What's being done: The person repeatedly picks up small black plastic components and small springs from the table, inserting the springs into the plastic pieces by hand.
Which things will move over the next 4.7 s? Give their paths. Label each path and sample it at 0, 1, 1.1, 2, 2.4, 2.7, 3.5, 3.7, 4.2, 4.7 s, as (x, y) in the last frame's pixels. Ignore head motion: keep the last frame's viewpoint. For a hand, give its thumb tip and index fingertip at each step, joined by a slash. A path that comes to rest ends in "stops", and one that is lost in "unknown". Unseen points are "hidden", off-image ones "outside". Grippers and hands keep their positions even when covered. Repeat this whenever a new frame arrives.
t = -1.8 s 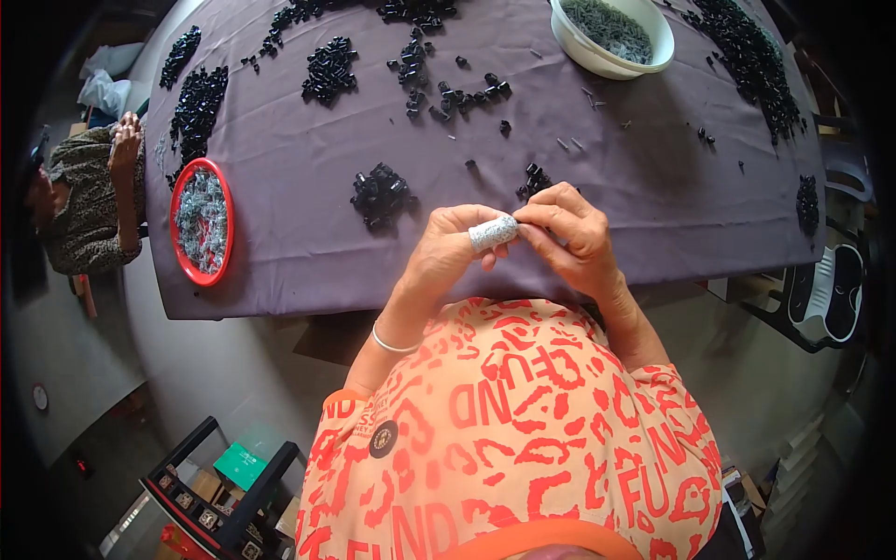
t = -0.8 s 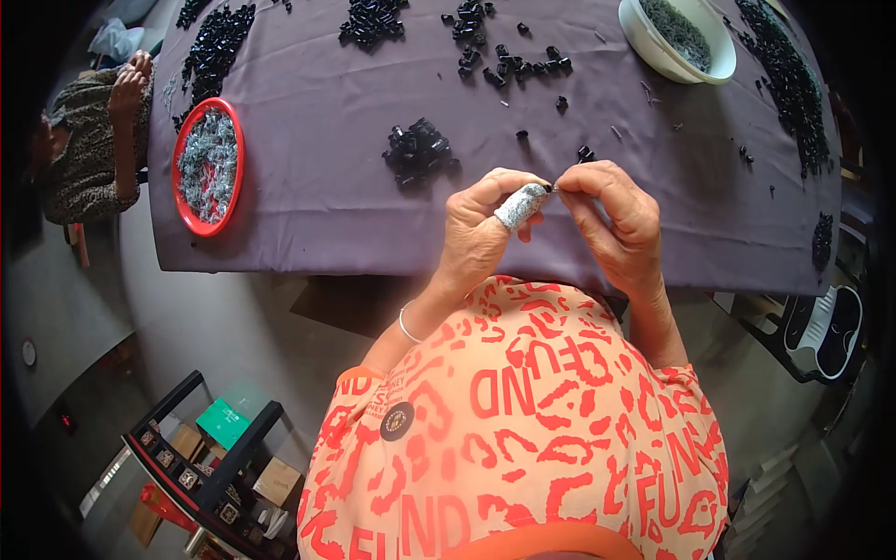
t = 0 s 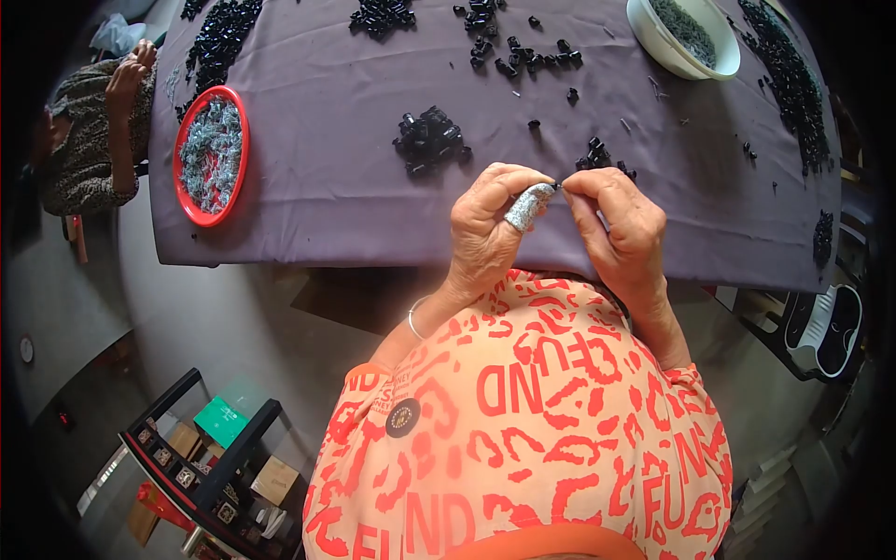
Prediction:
black plastic clip piece: (554, 186) (537, 195) (529, 191) (526, 182) (546, 200) (559, 211) (565, 191) (556, 187) hidden hidden
small metal spring: (560, 186) (540, 193) (534, 189) (534, 179) (557, 198) (565, 211) hidden hidden hidden hidden
black plastic cap piece: hidden hidden hidden (572, 168) (583, 197) (572, 213) (575, 192) (563, 185) hidden hidden
left hand: (544, 200)/(548, 183) (530, 207)/(538, 197) (520, 200)/(528, 193) (518, 192)/(525, 186) (537, 213)/(543, 200) (549, 223)/(553, 208) (555, 202)/(562, 188) (546, 188)/(552, 179) (548, 179)/(552, 182) (546, 189)/(550, 175)
right hand: (574, 194)/(577, 184) (550, 202)/(550, 190) (545, 196)/(545, 179) (568, 181)/(573, 154) (587, 209)/(590, 189) (582, 220)/(583, 204) (579, 202)/(580, 181) (568, 185)/(565, 160) (558, 188)/(555, 157) (530, 191)/(527, 149)

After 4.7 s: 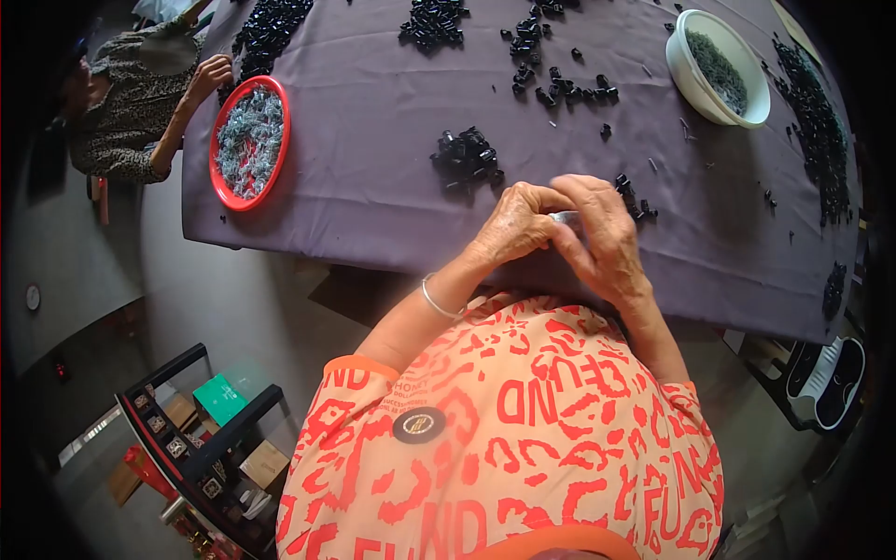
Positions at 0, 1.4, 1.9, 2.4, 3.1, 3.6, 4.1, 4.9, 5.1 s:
heap of assembled black plastic pieces: (466, 160) (466, 160) (437, 149) (378, 206) (316, 266) hidden hidden hidden hidden
left hand: (570, 220)/(576, 206) (492, 172)/(489, 161) (415, 144)/(428, 116) (348, 208)/(353, 183) (287, 251)/(285, 231) (291, 244)/(289, 225) (354, 216)/(347, 196) (482, 144)/(478, 115) (510, 118)/(501, 82)
right hand: (555, 222)/(558, 182) (506, 161)/(488, 128) (428, 148)/(430, 120) (370, 208)/(357, 188) (320, 274)/(295, 264) (342, 306)/(327, 299) (493, 156)/(479, 117) (541, 135)/(540, 93) (549, 169)/(553, 126)

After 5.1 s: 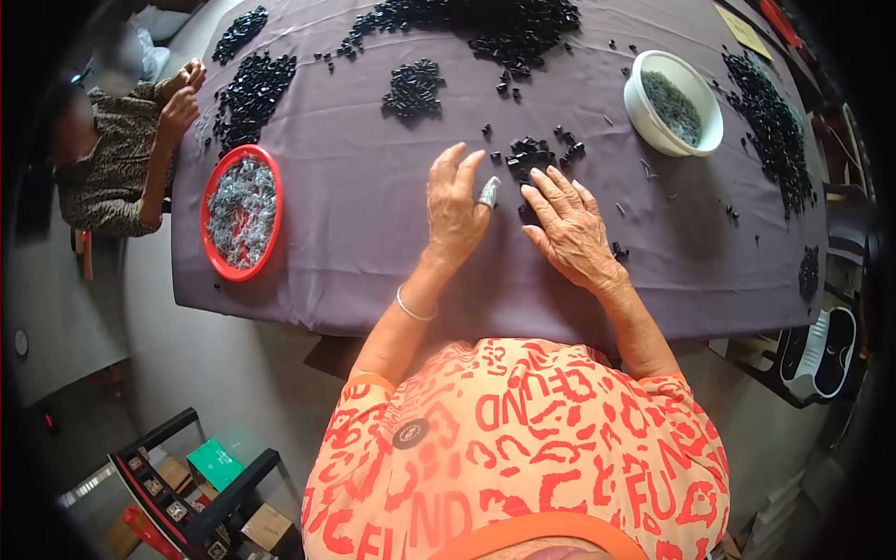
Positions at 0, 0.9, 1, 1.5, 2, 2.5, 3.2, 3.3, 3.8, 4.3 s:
small metal spring: (620, 209) (619, 212) (621, 213) (621, 216) (619, 214) (636, 208) (632, 208) (634, 207) (623, 217) (557, 258)
black plastic clip piece: hidden hidden hidden hidden hidden hidden hidden hidden (543, 234) (550, 255)
left hand: (490, 185)/(480, 152) (566, 236)/(562, 184) (555, 243)/(553, 193) (557, 254)/(565, 221) (537, 220)/(547, 199) (570, 204)/(576, 187) (592, 209)/(603, 202) (601, 205)/(611, 196) (529, 236)/(534, 224) (536, 258)/(541, 248)
right hand: (528, 228)/(529, 188) (623, 216)/(628, 212) (628, 220)/(631, 213) (626, 220)/(628, 210) (622, 217)/(627, 212) (637, 214)/(644, 209) (636, 212)/(643, 209) (638, 212)/(643, 209) (629, 223)/(632, 217) (566, 265)/(568, 260)

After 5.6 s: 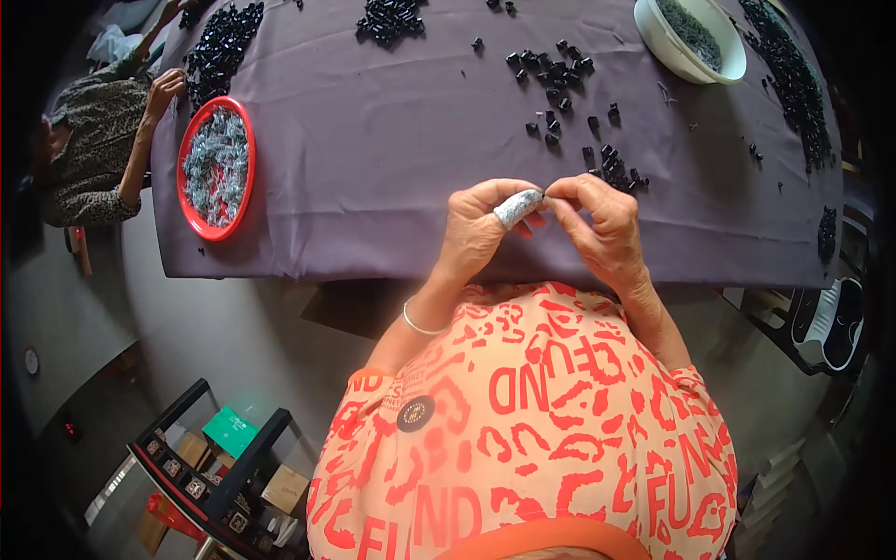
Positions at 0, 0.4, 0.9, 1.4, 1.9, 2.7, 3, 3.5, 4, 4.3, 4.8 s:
small metal spring: (545, 195) (545, 193) (533, 173) (531, 169) (544, 184) (545, 214) hidden hidden hidden hidden hidden
black plastic clip piece: (539, 195) (540, 192) (528, 174) (525, 171) (536, 185) (541, 213) (543, 211) (543, 206) (543, 191) hidden hidden
black plastic cap piece: hidden hidden hidden (557, 157) (574, 180) (552, 213) (549, 213) (546, 205) (546, 190) hidden hidden
left hand: (531, 197)/(539, 190) (532, 190)/(541, 193) (512, 176)/(522, 172) (508, 171)/(519, 167) (520, 186)/(530, 184) (532, 221)/(538, 210) (529, 218)/(533, 208) (532, 213)/(538, 203) (526, 195)/(532, 180) (526, 194)/(532, 184) (534, 190)/(537, 191)
right hand: (554, 203)/(553, 192) (554, 201)/(556, 192) (568, 145)/(571, 133) (558, 166)/(563, 152) (570, 192)/(570, 174) (559, 227)/(561, 211) (558, 222)/(561, 210) (554, 214)/(555, 201) (555, 194)/(549, 181) (542, 196)/(536, 164) (547, 200)/(535, 164)

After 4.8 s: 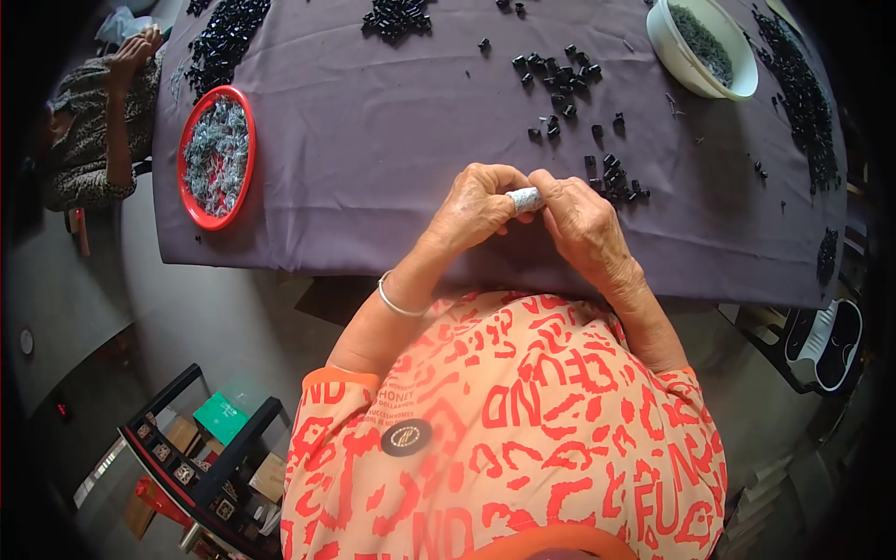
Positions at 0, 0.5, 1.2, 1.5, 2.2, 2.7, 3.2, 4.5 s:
small metal spring: hidden hidden hidden hidden hidden (646, 128) (654, 140) (584, 198)
black plastic clip piece: hidden hidden hidden hidden hidden hidden (520, 189) (561, 195)
left hand: (533, 196)/(536, 197) (521, 201)/(527, 194) (526, 203)/(527, 195) (459, 145)/(452, 125) (593, 188)/(612, 168) (563, 197)/(575, 173) (528, 202)/(531, 170) (551, 200)/(557, 183)
right hand: (545, 208)/(535, 171) (500, 209)/(500, 166) (579, 172)/(578, 160) (608, 164)/(618, 153) (665, 122)/(668, 106) (659, 139)/(665, 132) (653, 144)/(658, 147) (591, 204)/(595, 197)

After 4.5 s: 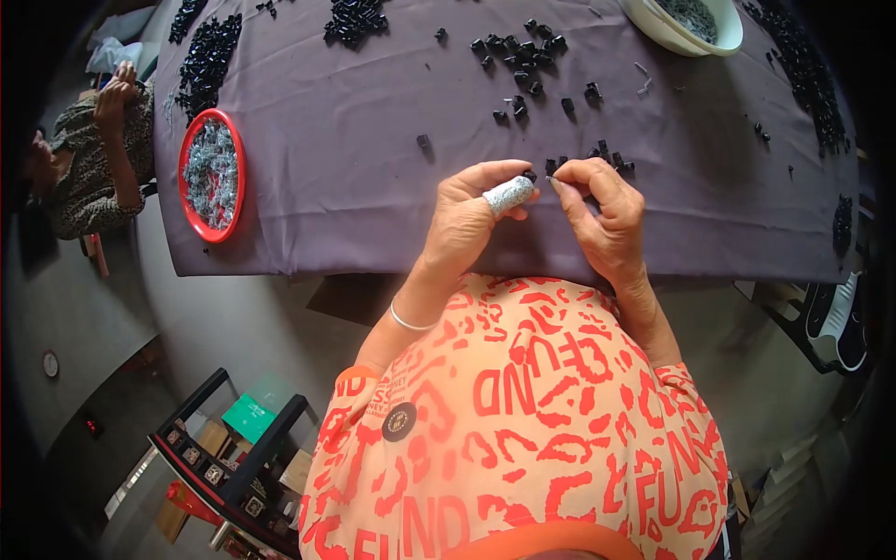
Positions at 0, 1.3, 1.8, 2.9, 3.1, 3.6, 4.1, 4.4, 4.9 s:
small metal spring: (550, 178) (596, 176) (545, 189) (504, 201) (506, 201) (509, 199) (523, 213) (524, 225) (525, 245)
black plastic clip piece: (529, 176) (558, 163) (535, 182) (498, 200) (501, 201) (503, 200) (515, 213) (518, 223) (520, 240)
black plastic cap piece: hidden hidden hidden (528, 177) (532, 178) (542, 192) (559, 220) (554, 225) (551, 243)
left hand: (518, 184)/(525, 165) (550, 174)/(552, 151) (516, 188)/(526, 175) (481, 206)/(492, 192) (484, 206)/(492, 192) (482, 205)/(493, 191) (496, 215)/(505, 204) (500, 229)/(506, 213) (504, 247)/(509, 231)
right hand: (561, 183)/(563, 176) (601, 182)/(608, 175) (556, 195)/(558, 188) (541, 188)/(548, 166) (531, 184)/(536, 166) (538, 203)/(545, 180) (555, 226)/(559, 209) (557, 231)/(558, 213) (556, 251)/(558, 234)

